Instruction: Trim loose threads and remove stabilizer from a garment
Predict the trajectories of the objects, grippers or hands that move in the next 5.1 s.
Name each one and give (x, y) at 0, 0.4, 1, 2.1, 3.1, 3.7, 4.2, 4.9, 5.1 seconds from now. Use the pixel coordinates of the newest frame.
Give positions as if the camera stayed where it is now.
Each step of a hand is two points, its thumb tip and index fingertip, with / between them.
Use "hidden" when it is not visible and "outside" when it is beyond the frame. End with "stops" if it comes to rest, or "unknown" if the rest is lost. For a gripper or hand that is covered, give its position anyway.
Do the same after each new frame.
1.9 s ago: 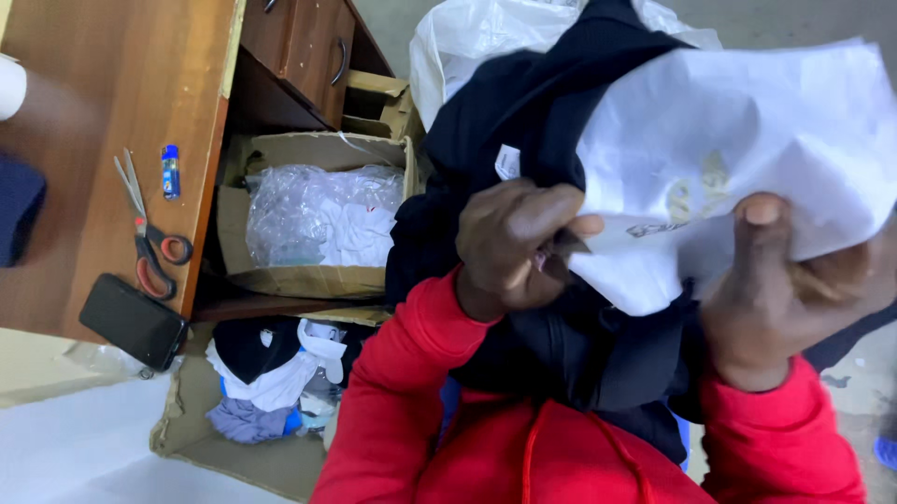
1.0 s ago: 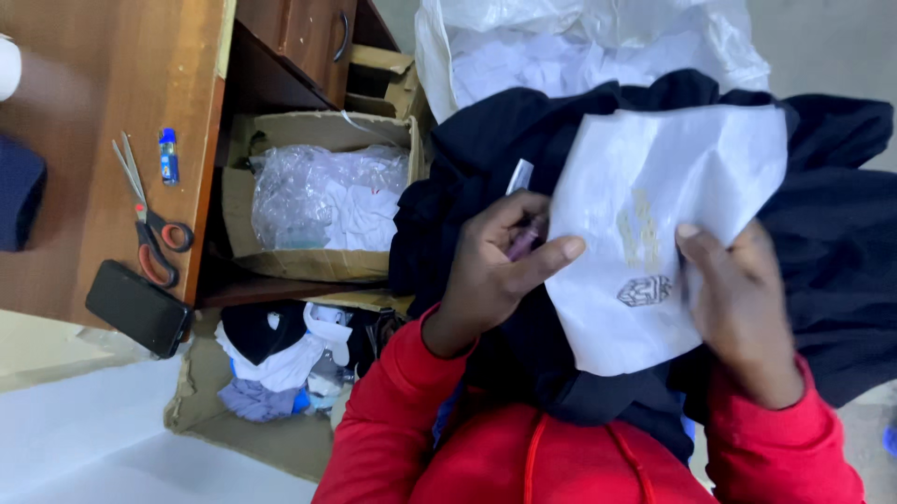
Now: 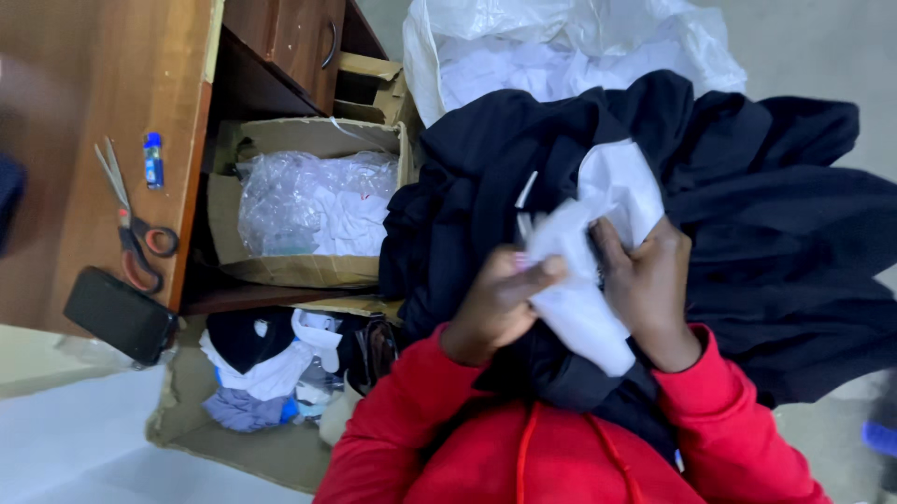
large scissors with red and black handles: (128, 224) (128, 224) (128, 224) (128, 224) (128, 224) (128, 224) (128, 224) (115, 220) (84, 230)
pink thread snips: (524, 249) (557, 238) (607, 221) hidden (464, 17) (399, 11) (161, 103) (154, 128) (154, 128)
black garment with white label: (533, 224) (518, 206) (560, 230) (543, 292) (539, 187) (545, 199) (520, 235) (536, 238) (522, 235)
white embroidered stabilizer sheet: (605, 231) (625, 214) (663, 220) (646, 166) (621, 158) (657, 143) (626, 153) (639, 176) (612, 201)
torn white stabilizer piece: hidden (537, 322) hidden (507, 177) hidden hidden hidden hidden hidden
left hand: (564, 266)/(573, 260) (547, 262)/(558, 249) (632, 270)/(612, 211) (499, 108)/(500, 99) (484, 22)/(465, 31) (411, 16)/outside (173, 105)/(158, 99) (150, 230)/(137, 250) (119, 247)/(131, 278)
right hand: (598, 215)/(619, 207) (617, 222)/(619, 220) (666, 231)/(671, 254) (560, 219)/(583, 165) (575, 206)/(595, 160) (608, 189)/(626, 150) (577, 209)/(586, 193) (587, 270)/(654, 243) (588, 284)/(650, 254)

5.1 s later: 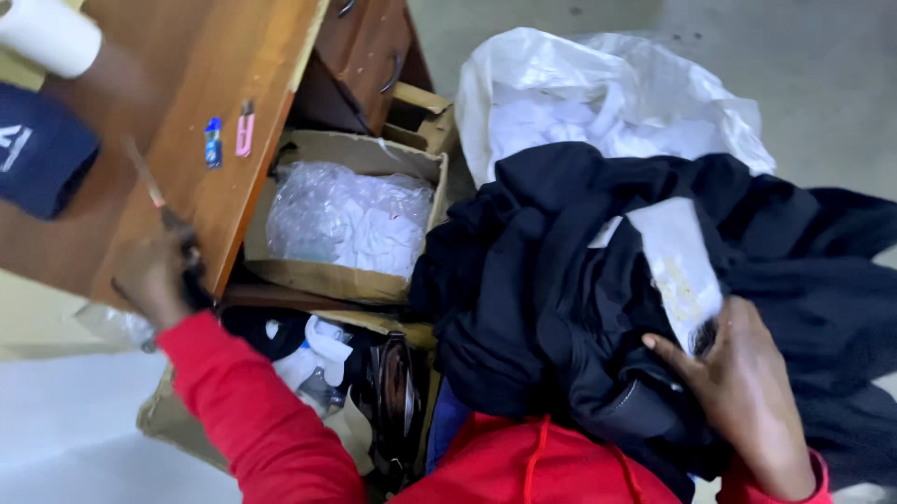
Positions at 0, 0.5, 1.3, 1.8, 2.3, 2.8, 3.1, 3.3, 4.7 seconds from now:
large scissors with red and black handles: (165, 213) (546, 258) (584, 317) (589, 361) (624, 333) (610, 285) (634, 319) (624, 326) (616, 329)
black garment with white label: (596, 287) (630, 291) (652, 278) (656, 272) (640, 263) (680, 302) (680, 302) (680, 302) (634, 277)
white embroidered stabilizer sheet: (678, 269) (701, 217) (741, 259) (752, 312) (733, 324) (736, 288) (736, 288) (736, 288) (652, 236)
small white stabilizer scraps: hidden hidden hidden hidden hidden (745, 375) (893, 429) outside (724, 335)
left hand: (188, 233)/(192, 264) (534, 343)/(545, 259) (543, 383)/(560, 360) (525, 419)/(522, 402) (559, 395)/(560, 368) (577, 361)/(583, 339) (581, 391)/(589, 374) (575, 397)/(585, 381) (625, 403)/(615, 326)
right hand: (652, 344)/(714, 325) (719, 292)/(782, 187) (717, 260)/(686, 276) (727, 328)/(705, 353) (655, 348)/(639, 331) (709, 372)/(723, 321) (891, 444)/outside (875, 365)/(896, 345) (700, 281)/(713, 327)

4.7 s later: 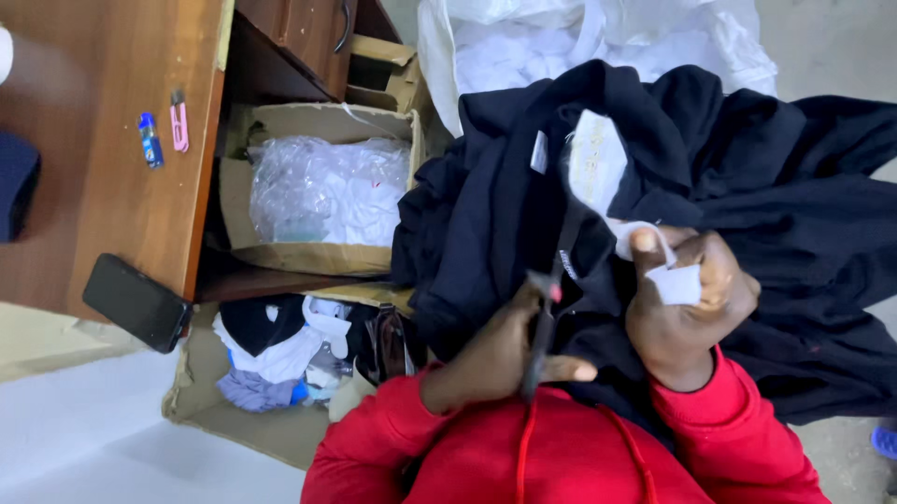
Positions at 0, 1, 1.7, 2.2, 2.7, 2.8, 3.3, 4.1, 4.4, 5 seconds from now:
large scissors with red and black handles: (551, 294) (398, 297) (477, 326) (497, 285) (474, 191) (394, 180) (390, 211) (387, 238) (273, 128) (98, 185)
black garment with white label: (575, 231) (532, 245) (529, 250) (524, 240) (544, 242) (529, 279) (333, 234) (431, 267) (365, 216) (359, 196)
white embroidered stabilizer sheet: (603, 179) (571, 208) (564, 211) (571, 206) (553, 188) (540, 178) hidden hidden hidden hidden
small white stabilizer scraps: (676, 283) (602, 239) (591, 232) (557, 268) (672, 223) (720, 221) (677, 198) (666, 210) (674, 213) (664, 229)
left hand: (578, 364)/(570, 282) (431, 350)/(426, 349) (489, 381)/(473, 377) (511, 342)/(485, 340) (517, 237)/(485, 214) (470, 222)/(449, 218) (56, 129)/outside (417, 274)/(404, 267) (289, 178)/(272, 167) (138, 206)/(132, 209)
right hand: (646, 227)/(666, 274) (570, 204)/(590, 243) (566, 206)/(562, 213) (552, 239)/(548, 250) (666, 217)/(661, 230) (716, 210)/(706, 222) (674, 178)/(669, 199) (671, 188)/(659, 221) (682, 194)/(672, 210) (645, 220)/(640, 229)

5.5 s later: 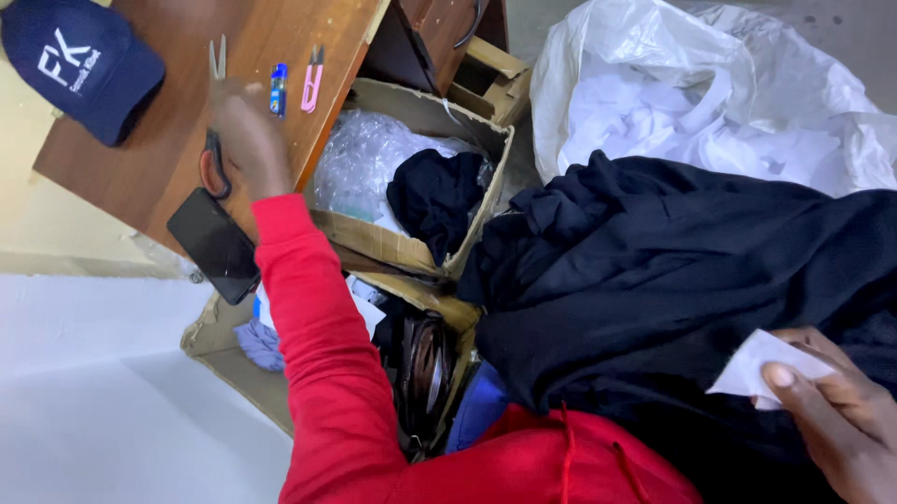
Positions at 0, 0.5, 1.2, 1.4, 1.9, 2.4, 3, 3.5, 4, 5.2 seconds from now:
pink thread snips: (313, 81) (368, 81) (413, 187) (440, 252) (442, 399) (538, 324) (693, 454) (667, 343) (715, 376) (711, 377)
black garment with embroidered school logo: (659, 287) (659, 287) (702, 324) (631, 281) (628, 307) (701, 270) (626, 303) (642, 332) (634, 317) (632, 327)
small white stabilizer scraps: (764, 370) (787, 102) hidden hidden hidden hidden hidden hidden hidden hidden
left hand: (247, 96)/(241, 102) (355, 107)/(363, 81) (678, 324)/(672, 311) (552, 273)/(544, 247) (487, 434)/(503, 371) (559, 366)/(560, 365) (685, 446)/(721, 420) (692, 381)/(683, 301) (724, 411)/(733, 339) (711, 390)/(721, 362)
right hand: (772, 370)/(747, 382) (782, 153)/(771, 136) (884, 240)/(890, 192) (829, 376)/outside (770, 346)/(756, 342) outside (770, 358)/(836, 319) (824, 392)/(793, 359) (766, 406)/(770, 420) (762, 401)/(749, 385)

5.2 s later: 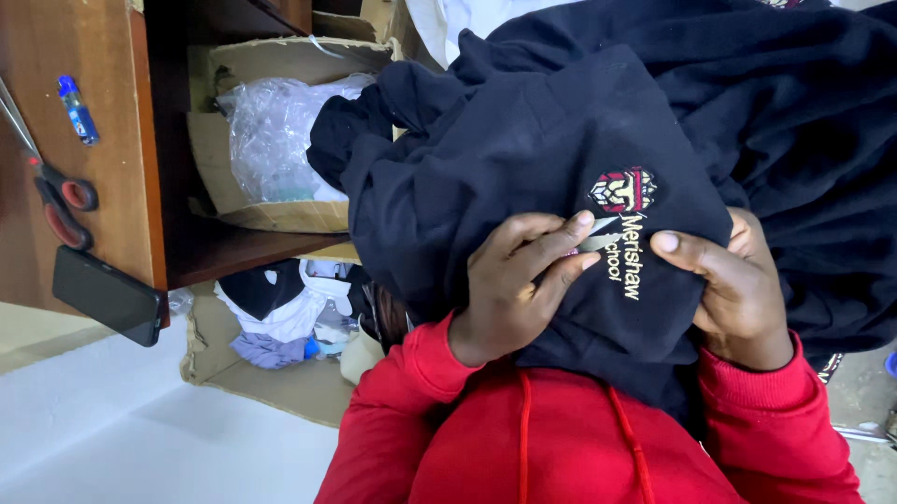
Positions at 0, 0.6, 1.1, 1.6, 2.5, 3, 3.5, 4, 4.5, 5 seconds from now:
pink thread snips: (589, 238) (590, 235) (598, 229) (599, 228) (613, 227) (617, 231) (574, 214) (580, 238) (593, 232) (598, 229)
left hand: (594, 251)/(585, 219) (594, 253)/(588, 214) (586, 244)/(587, 219) (585, 240)/(585, 220) (608, 246)/(602, 216) (607, 244)/(606, 221) (594, 234)/(605, 159) (575, 257)/(570, 223) (584, 254)/(584, 216) (582, 250)/(589, 212)
right hand: (657, 241)/(645, 227) (651, 244)/(645, 229) (654, 241)/(644, 225) (653, 246)/(654, 252) (654, 237)/(647, 227) (655, 237)/(645, 218) (691, 257)/(647, 182) (697, 251)/(662, 183) (693, 254)/(659, 187) (689, 256)/(651, 196)

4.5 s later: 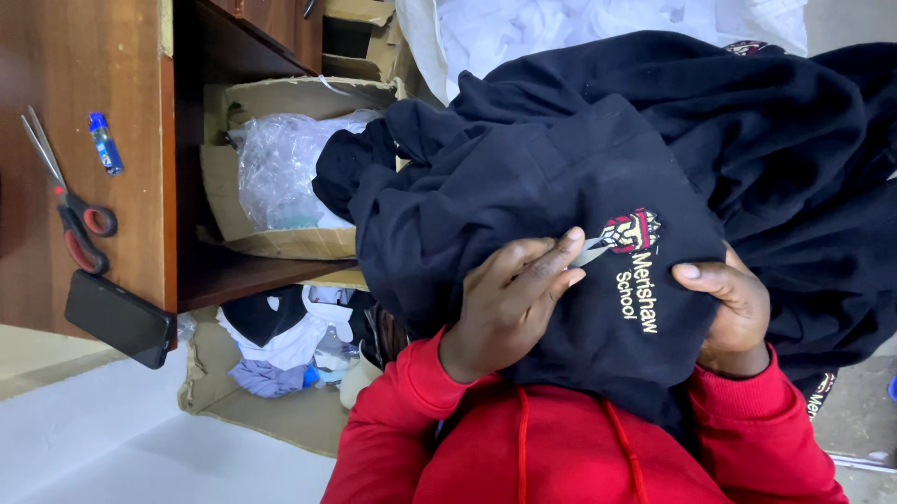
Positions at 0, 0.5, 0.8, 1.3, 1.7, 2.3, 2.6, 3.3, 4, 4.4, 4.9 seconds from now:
pink thread snips: (584, 252) (589, 249) (594, 246) (588, 244) (579, 243) (584, 250) (592, 248) (605, 379) (551, 294) (520, 247) (575, 259)
left hand: (578, 273)/(575, 237) (576, 269)/(580, 233) (581, 270)/(585, 230) (573, 267)/(580, 232) (570, 263)/(570, 228) (573, 272)/(575, 233) (579, 270)/(583, 234) (613, 396)/(648, 367) (543, 267)/(558, 219) (549, 247)/(583, 220) (583, 274)/(584, 231)
right hand: (679, 274)/(646, 213) (676, 275)/(639, 221) (674, 276)/(634, 226) (672, 279)/(638, 225) (674, 283)/(637, 226) (676, 279)/(635, 225) (674, 278)/(633, 222) (663, 280)/(639, 239) (657, 274)/(657, 231) (657, 282)/(664, 265) (657, 275)/(652, 263)

